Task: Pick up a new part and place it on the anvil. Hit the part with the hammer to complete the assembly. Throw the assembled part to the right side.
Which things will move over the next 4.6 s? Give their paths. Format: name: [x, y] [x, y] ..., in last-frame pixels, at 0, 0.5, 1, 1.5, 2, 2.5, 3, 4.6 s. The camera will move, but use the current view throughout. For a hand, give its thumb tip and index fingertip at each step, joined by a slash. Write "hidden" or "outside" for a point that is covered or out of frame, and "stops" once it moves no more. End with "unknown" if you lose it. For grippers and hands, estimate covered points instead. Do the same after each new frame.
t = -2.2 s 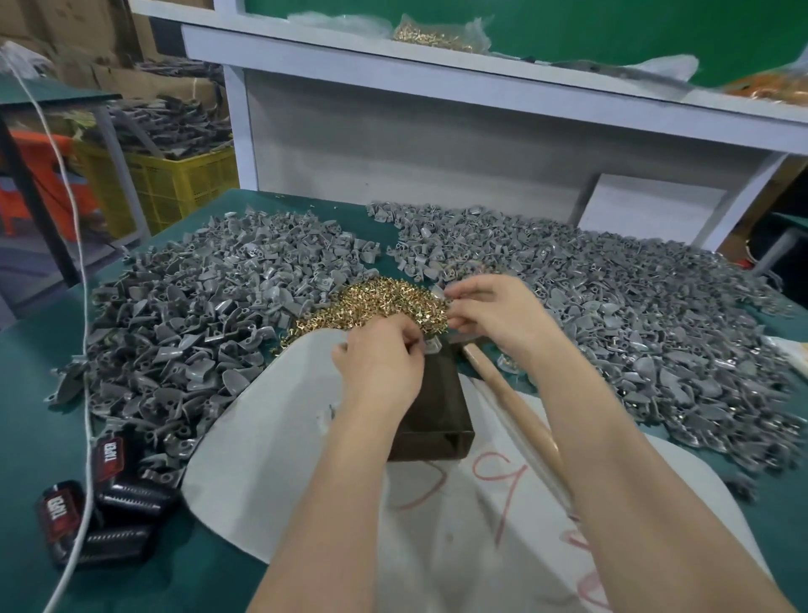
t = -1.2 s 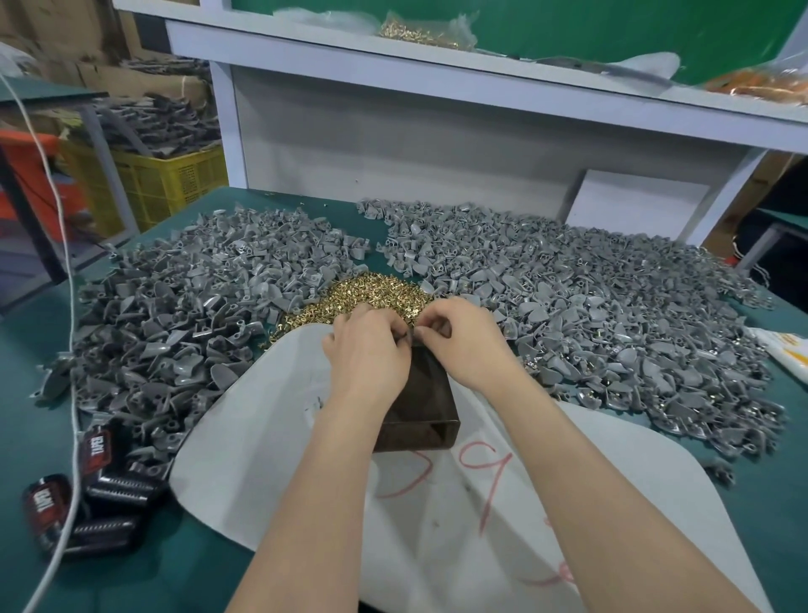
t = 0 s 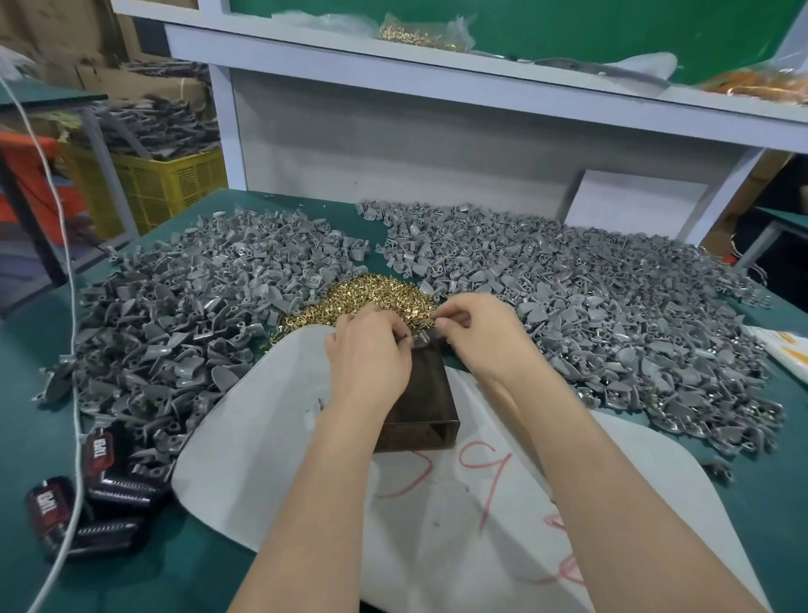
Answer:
wooden-handled hammer: [504, 407] [500, 379] [497, 351] [494, 324] [479, 296] [458, 322] [490, 311] hidden
left hand: [402, 327]/[408, 332] [403, 326]/[407, 327] [402, 326]/[406, 329] [403, 330]/[410, 336] [403, 334]/[412, 340] [406, 333]/[410, 336] [399, 331]/[409, 333] [315, 270]/[303, 239]
right hand: [438, 316]/[427, 314] [416, 323]/[417, 334] [418, 322]/[418, 329] [490, 335]/[503, 325] [480, 294]/[472, 258] [455, 324]/[437, 293] [479, 291]/[475, 315] [315, 264]/[315, 266]

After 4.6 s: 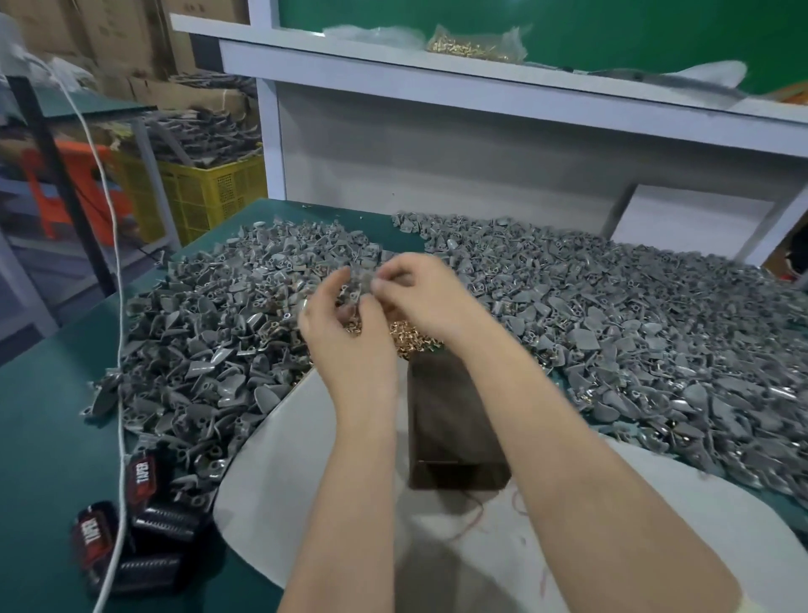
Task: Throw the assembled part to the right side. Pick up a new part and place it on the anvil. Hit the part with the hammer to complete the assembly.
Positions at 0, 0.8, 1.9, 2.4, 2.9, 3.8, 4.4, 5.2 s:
small grey plastic part: [366, 282] [466, 311] [443, 328] [483, 354] [491, 364] [477, 365] stops
left hand: [365, 292]/[354, 260] [470, 317]/[468, 301] [445, 326]/[446, 317] [482, 356]/[486, 359] [484, 361]/[486, 363] [456, 367]/[455, 363] [462, 365]/[462, 364] [464, 368]/[467, 370]
right hand: [362, 284]/[362, 286] [470, 318]/[466, 324] [455, 305]/[447, 296] [482, 359]/[481, 357] [497, 361]/[493, 357] [485, 356]/[473, 354] [473, 356]/[470, 361] [483, 356]/[474, 353]

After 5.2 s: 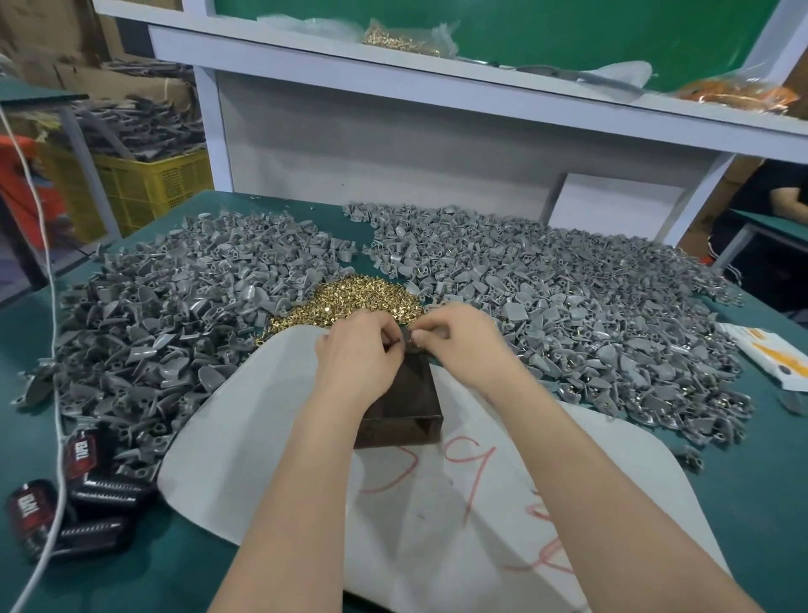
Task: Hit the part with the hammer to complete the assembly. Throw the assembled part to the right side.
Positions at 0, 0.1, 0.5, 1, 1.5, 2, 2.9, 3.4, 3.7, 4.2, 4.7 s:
wooden-handled hammer: hidden [491, 387] [471, 322] [475, 275] [460, 327] [458, 347] [437, 324] stops
small grey plastic part: hidden hidden hidden hidden hidden hidden hidden [358, 275] [352, 279] [326, 275] [376, 294]
left hand: [401, 339]/[403, 340] [398, 336]/[401, 340] [392, 335]/[395, 337] [391, 337]/[392, 341] [392, 340]/[393, 337] [395, 331]/[399, 333] [246, 309]/[229, 295] [348, 276]/[355, 252] [341, 278]/[343, 275] [315, 280]/[317, 275] [365, 288]/[369, 285]
right hand: [418, 327]/[412, 326] [451, 329]/[460, 326] [475, 339]/[487, 335] [475, 309]/[452, 246] [468, 351]/[431, 302] [463, 354]/[473, 358] [293, 299]/[287, 294] [354, 268]/[350, 278] [372, 290]/[382, 302] [356, 319]/[365, 317] [395, 289]/[394, 284]

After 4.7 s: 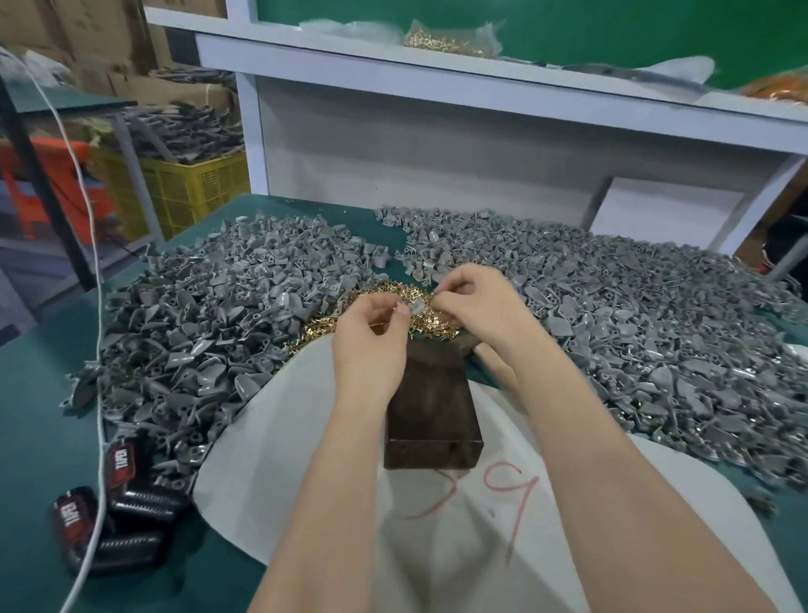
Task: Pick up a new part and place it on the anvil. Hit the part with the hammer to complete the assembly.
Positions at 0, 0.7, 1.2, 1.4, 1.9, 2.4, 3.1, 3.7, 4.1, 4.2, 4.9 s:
wooden-handled hammer: [497, 369] [497, 369] [497, 369] [497, 369] [497, 369] hidden hidden hidden [497, 370] [524, 413] [495, 345]
small grey plastic part: [415, 307] [429, 314] [407, 302] [397, 300] [399, 303] [408, 307] [431, 347] [434, 349] stops
left hand: [403, 300]/[408, 297] [412, 311]/[423, 313] [395, 299]/[402, 301] [384, 296]/[391, 299] [390, 303]/[391, 300] [397, 309]/[400, 304] [422, 341]/[423, 339] [421, 344]/[425, 348] stops
right hand: [434, 301]/[433, 296] [458, 340]/[449, 333] [423, 340]/[418, 338] [421, 341]/[407, 328] [402, 342]/[399, 342] [426, 323]/[423, 322] [435, 334]/[432, 336] [434, 336]/[427, 332] [487, 373]/[502, 377] [489, 369]/[505, 382] [480, 333]/[468, 292]

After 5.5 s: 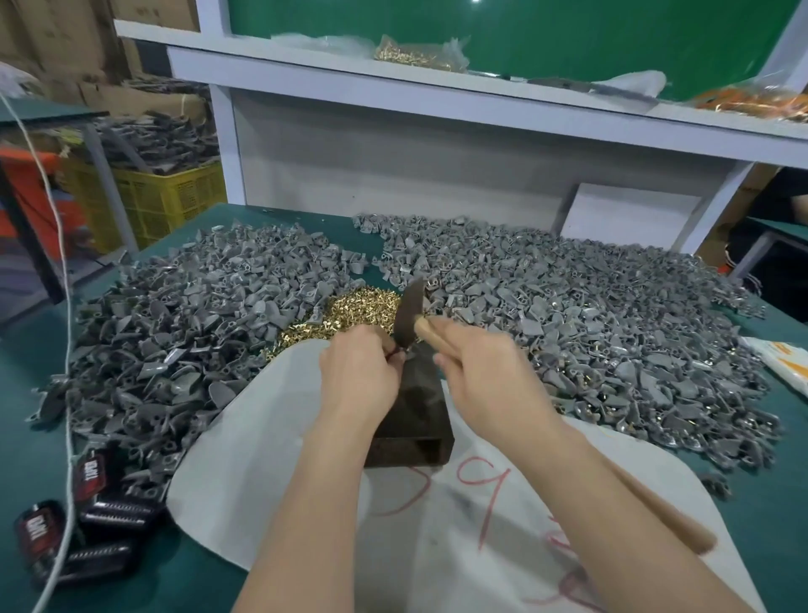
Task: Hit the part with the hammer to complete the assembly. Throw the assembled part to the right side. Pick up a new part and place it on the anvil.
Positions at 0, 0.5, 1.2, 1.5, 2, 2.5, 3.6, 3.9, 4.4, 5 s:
wooden-handled hammer: [442, 343] [462, 365] [484, 400] [484, 400] [484, 400] [484, 400] [484, 400] hidden hidden hidden
small grey plastic part: hidden hidden hidden hidden [416, 308] [333, 290] [403, 323] [411, 351] hidden hidden
left hand: [399, 348]/[398, 361] [393, 335]/[397, 334] [284, 317]/[271, 302] [284, 317]/[267, 306] [403, 308]/[411, 297] [333, 291]/[329, 286] [399, 318]/[399, 324] [398, 344]/[404, 343] [384, 349]/[392, 358] [379, 352]/[387, 356]
right hand: [443, 344]/[416, 307] [455, 356]/[460, 376] [344, 309]/[331, 284] [326, 312]/[317, 313] [422, 309]/[406, 307] [389, 319]/[395, 317] [409, 296]/[401, 290] [421, 331]/[414, 332] [423, 331]/[411, 328] [415, 334]/[405, 333]

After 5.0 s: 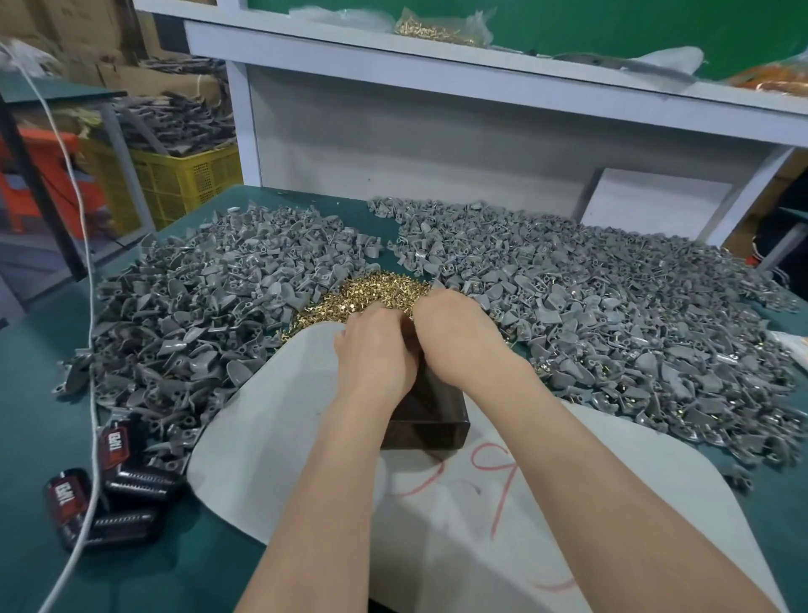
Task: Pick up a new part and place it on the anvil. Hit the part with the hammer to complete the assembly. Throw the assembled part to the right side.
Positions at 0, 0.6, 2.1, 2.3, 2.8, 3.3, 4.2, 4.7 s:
wooden-handled hammer: hidden [494, 328] [477, 354] [509, 414] stops
small grey plastic part: hidden [427, 336] [436, 333] [445, 292] hidden hidden hidden hidden
small grey plastic part: hidden hidden hidden hidden hidden [319, 272] [430, 284] [373, 277]
left hand: [395, 336]/[403, 341] [414, 333]/[417, 336] [422, 326]/[427, 326] [424, 303]/[420, 290] [272, 299]/[255, 289] [295, 294]/[276, 269] [428, 290]/[440, 280] [363, 274]/[365, 274]
right hand: [431, 320]/[421, 318] [490, 344]/[502, 348] [467, 322]/[470, 311] [443, 284]/[441, 281] [287, 306]/[282, 304] [320, 271]/[323, 279] [437, 287]/[427, 286] [401, 268]/[401, 289]

